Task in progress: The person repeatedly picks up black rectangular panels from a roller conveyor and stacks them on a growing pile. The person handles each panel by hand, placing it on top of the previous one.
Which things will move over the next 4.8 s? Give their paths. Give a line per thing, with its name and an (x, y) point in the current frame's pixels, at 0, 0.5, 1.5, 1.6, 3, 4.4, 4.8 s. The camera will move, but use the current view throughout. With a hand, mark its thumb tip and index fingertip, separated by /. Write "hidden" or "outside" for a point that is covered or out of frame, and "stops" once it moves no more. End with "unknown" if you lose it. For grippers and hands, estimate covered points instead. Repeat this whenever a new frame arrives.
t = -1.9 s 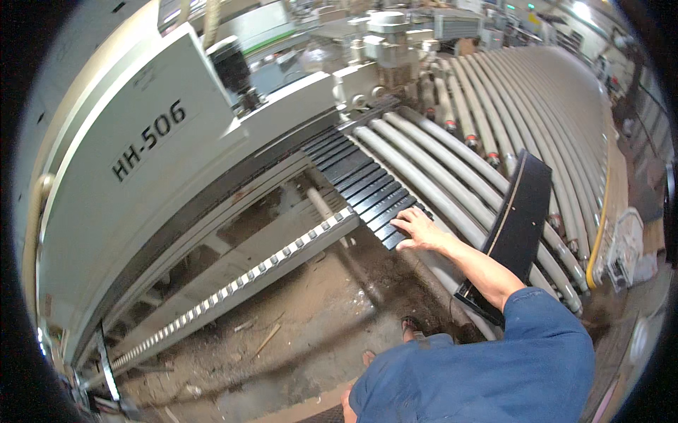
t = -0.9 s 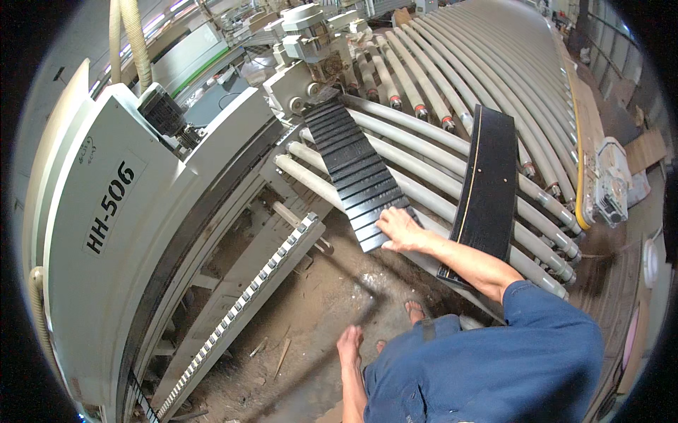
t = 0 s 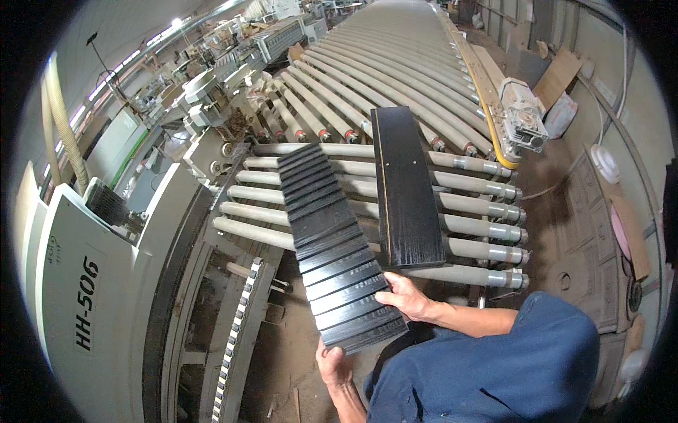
black grooved panel: (331, 241) (408, 205) (405, 181) (405, 181) (405, 174) stops
black grooved panel: hidden hidden hidden hidden (206, 363) (206, 363) (256, 234)
left hand: (339, 348)/(334, 325) (388, 304)/(388, 283) (395, 272)/(387, 243) (395, 271)/(387, 242) (374, 254)/(355, 233) (371, 306)/(338, 280) (334, 322)/(310, 315)
right hand: (377, 296)/(369, 282) (435, 263)/(439, 245) (435, 270)/(442, 236) (435, 269)/(442, 235) (376, 288)/(371, 286) (353, 322)/(333, 322) (321, 249)/(315, 231)

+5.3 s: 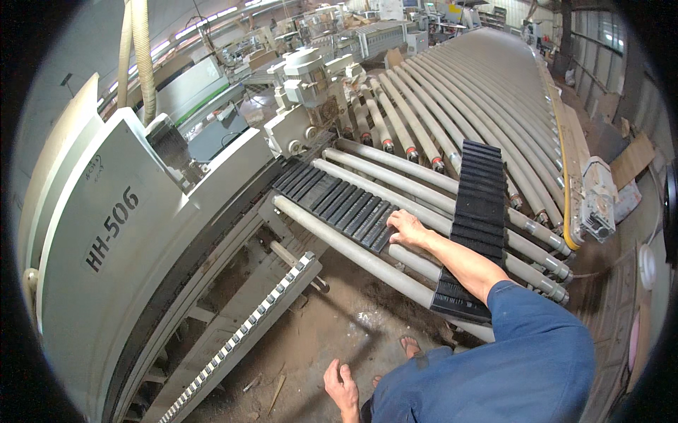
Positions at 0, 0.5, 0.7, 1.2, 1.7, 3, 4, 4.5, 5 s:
black grooved panel: (479, 220) (479, 220) (479, 220) (479, 220) (479, 220) hidden hidden hidden (431, 304)
black grooved panel: (337, 203) (351, 213) (358, 242) (393, 266) (467, 258) (488, 224) (448, 277) (422, 306) (447, 318)
left hand: (346, 367)/(337, 362) (349, 349)/(345, 344) (349, 339)/(357, 334) (380, 353)/(376, 335) (407, 338)/(396, 319) (441, 311)/(434, 311) (362, 341)/(365, 336) (301, 377)/(313, 370) (297, 364)/(304, 361)
right hand: (391, 240)/(389, 227) (377, 278)/(379, 267) (369, 326)/(371, 316) (380, 264)/(384, 257) (467, 261)/(462, 256) (496, 259)/(490, 260) (439, 334)/(440, 327) (481, 218)/(487, 218) (516, 247)/(510, 243)

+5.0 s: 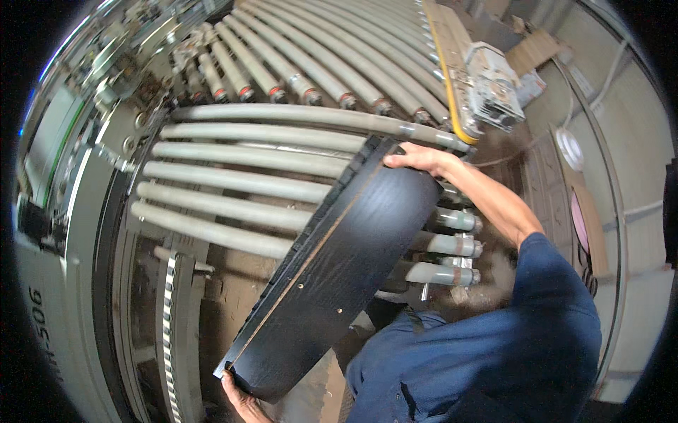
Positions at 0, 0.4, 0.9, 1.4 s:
pair of stacked black panels: (297, 254) (381, 176) (406, 191) (365, 211)
black grooved panel: (303, 260) (453, 190) (468, 187) (371, 215)
black grooved panel: (326, 273) (394, 218) (410, 216) (372, 238)
left hand: (222, 365)/(228, 356) (223, 273)/(201, 227) (244, 279)/(213, 235) (248, 284)/(234, 252)
right hand: (390, 161)/(386, 156) (507, 185)/(498, 159) (517, 199)/(507, 177) (536, 183)/(512, 174)

